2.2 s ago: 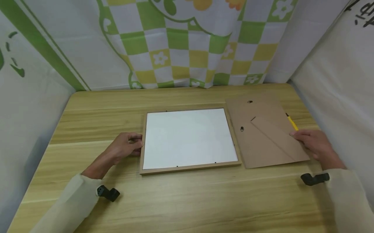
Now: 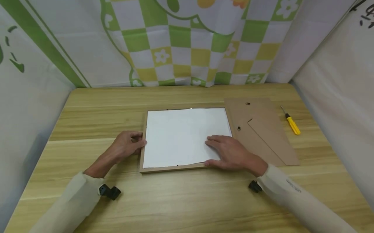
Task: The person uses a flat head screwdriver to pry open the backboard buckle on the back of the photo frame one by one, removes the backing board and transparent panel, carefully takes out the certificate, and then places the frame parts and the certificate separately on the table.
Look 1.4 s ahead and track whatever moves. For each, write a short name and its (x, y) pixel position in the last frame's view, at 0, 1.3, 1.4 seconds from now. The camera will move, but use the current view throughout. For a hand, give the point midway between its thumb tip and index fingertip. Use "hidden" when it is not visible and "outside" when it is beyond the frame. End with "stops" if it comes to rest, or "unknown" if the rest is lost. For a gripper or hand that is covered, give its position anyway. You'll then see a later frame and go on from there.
right hand: (201, 152) (222, 133) unknown

